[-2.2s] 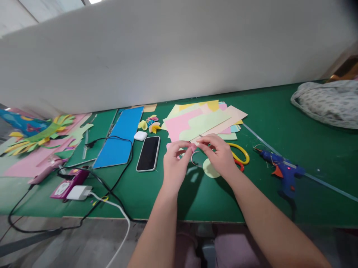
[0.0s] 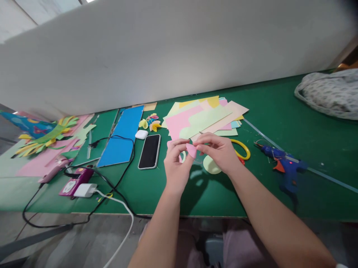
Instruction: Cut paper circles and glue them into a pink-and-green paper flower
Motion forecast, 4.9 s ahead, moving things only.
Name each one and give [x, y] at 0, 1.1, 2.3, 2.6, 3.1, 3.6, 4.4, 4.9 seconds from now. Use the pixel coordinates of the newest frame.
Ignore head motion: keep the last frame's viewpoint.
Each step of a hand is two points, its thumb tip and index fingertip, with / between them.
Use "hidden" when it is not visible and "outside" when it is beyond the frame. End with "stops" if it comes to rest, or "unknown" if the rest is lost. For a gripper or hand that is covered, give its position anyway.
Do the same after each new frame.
small folded pink paper petal: [191, 150] [192, 153] [195, 151] [193, 148] [192, 147] [165, 142] [199, 154] [199, 154]
light green paper circle: [211, 165] [211, 165] [211, 165] [211, 165] [211, 165] [212, 167] [212, 170] [214, 202]
left hand: [194, 149]/[193, 149] [191, 153]/[191, 151] [192, 151]/[194, 150] [193, 147]/[192, 147] [191, 149]/[192, 149] [165, 141]/[165, 140] [194, 154]/[199, 157] [200, 158]/[202, 162]
right hand: [195, 147]/[194, 144] [191, 151]/[190, 147] [192, 144]/[191, 148] [199, 140]/[194, 141] [190, 149]/[185, 145] [196, 163]/[197, 160] [207, 182]/[209, 168] [224, 206]/[222, 208]

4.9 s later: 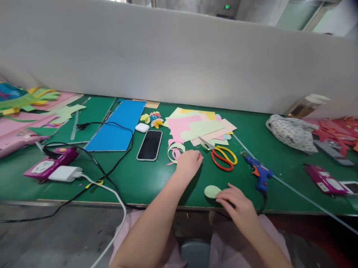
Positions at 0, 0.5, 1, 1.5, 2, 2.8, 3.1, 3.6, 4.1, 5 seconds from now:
light green paper circle: [212, 192] [210, 153] [215, 157] [217, 160] [216, 159] [214, 158] [214, 158] [216, 160] stops
left hand: [202, 156]/[202, 160] [208, 150]/[209, 148] [221, 161]/[215, 156] [217, 160]/[213, 160] [220, 161]/[212, 153] [214, 160]/[207, 153] [214, 160]/[208, 153] [215, 161]/[208, 150] [220, 163]/[209, 149] [214, 161]/[208, 149]
right hand: [220, 195]/[218, 197] [213, 160]/[210, 159] [217, 161]/[216, 162] [219, 158]/[223, 149] [220, 160]/[224, 151] [217, 161]/[218, 163] stops

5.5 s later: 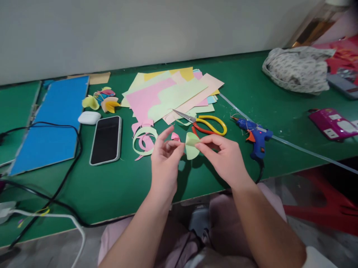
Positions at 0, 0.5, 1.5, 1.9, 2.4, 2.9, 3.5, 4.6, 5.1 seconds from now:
light green paper circle: [192, 145] [191, 146] [190, 146] [190, 145] [190, 146] [190, 148] [190, 147] [186, 147] [183, 145]
left hand: [185, 144]/[172, 128] [188, 146]/[174, 128] [185, 145]/[171, 128] [179, 142]/[163, 129] [184, 145]/[171, 130] [189, 148]/[179, 127] [185, 148]/[178, 133] [185, 146]/[178, 131] [185, 145]/[180, 135]
right hand: [197, 144]/[197, 146] [196, 145]/[196, 148] [195, 145]/[195, 148] [196, 144]/[196, 147] [195, 145]/[195, 147] [195, 146]/[195, 148] [195, 146]/[194, 148] [194, 147]/[193, 141] [193, 148]/[189, 148]

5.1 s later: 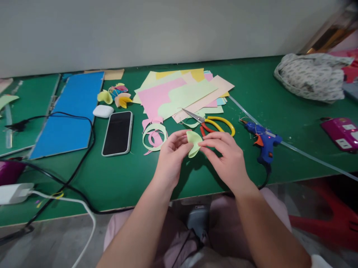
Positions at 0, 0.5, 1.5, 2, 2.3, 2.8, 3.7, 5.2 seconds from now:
light green paper circle: [194, 143] [201, 140] [207, 148] [207, 147] [209, 146] [210, 145] stops
left hand: [196, 143]/[191, 133] [204, 147]/[200, 132] [205, 150]/[207, 141] [204, 148]/[204, 141] [203, 147]/[203, 139] [203, 147]/[204, 139] [205, 150]/[208, 141] [199, 149]/[201, 145]
right hand: [203, 146]/[199, 146] [205, 144]/[204, 144] [212, 144]/[209, 148] [213, 145]/[208, 148] [214, 144]/[209, 147] [214, 144]/[212, 146] [212, 147]/[212, 150] [216, 145]/[214, 148]

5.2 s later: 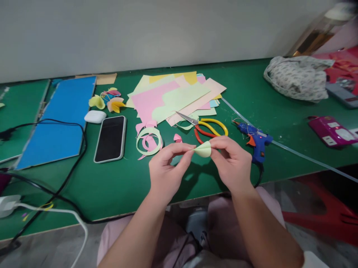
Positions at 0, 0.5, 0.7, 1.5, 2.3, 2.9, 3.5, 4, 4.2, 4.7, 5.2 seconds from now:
light green paper circle: [204, 150] [203, 150] [202, 150] [202, 150] [201, 151] [196, 148] [196, 151] stops
right hand: [208, 148]/[205, 151] [208, 149]/[205, 152] [206, 148]/[204, 149] [205, 148]/[204, 148] [201, 146]/[201, 149] [201, 148]/[202, 150] [199, 151]/[199, 153] stops

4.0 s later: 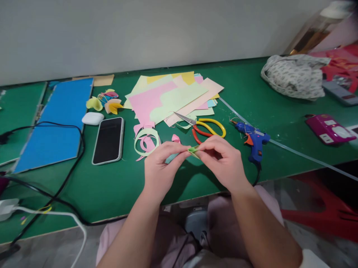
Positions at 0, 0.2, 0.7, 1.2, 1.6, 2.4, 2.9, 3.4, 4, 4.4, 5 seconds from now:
left hand: [188, 152]/[191, 150] [188, 152]/[191, 150] [187, 152]/[190, 152] [188, 153]/[190, 153] [185, 151]/[187, 150] [190, 151]/[191, 152] [194, 150]/[193, 151] [191, 146]/[189, 150] [187, 145]/[186, 144] [190, 151]/[191, 143] [191, 154]/[196, 149]
right hand: [196, 152]/[195, 154] [197, 151]/[196, 155] [197, 152]/[196, 155] [197, 152]/[196, 155] [203, 146]/[201, 148] [197, 150]/[196, 154] [198, 147]/[197, 149] [205, 141]/[201, 141] [197, 153]/[193, 150] [201, 148]/[198, 148] [202, 150]/[202, 151]

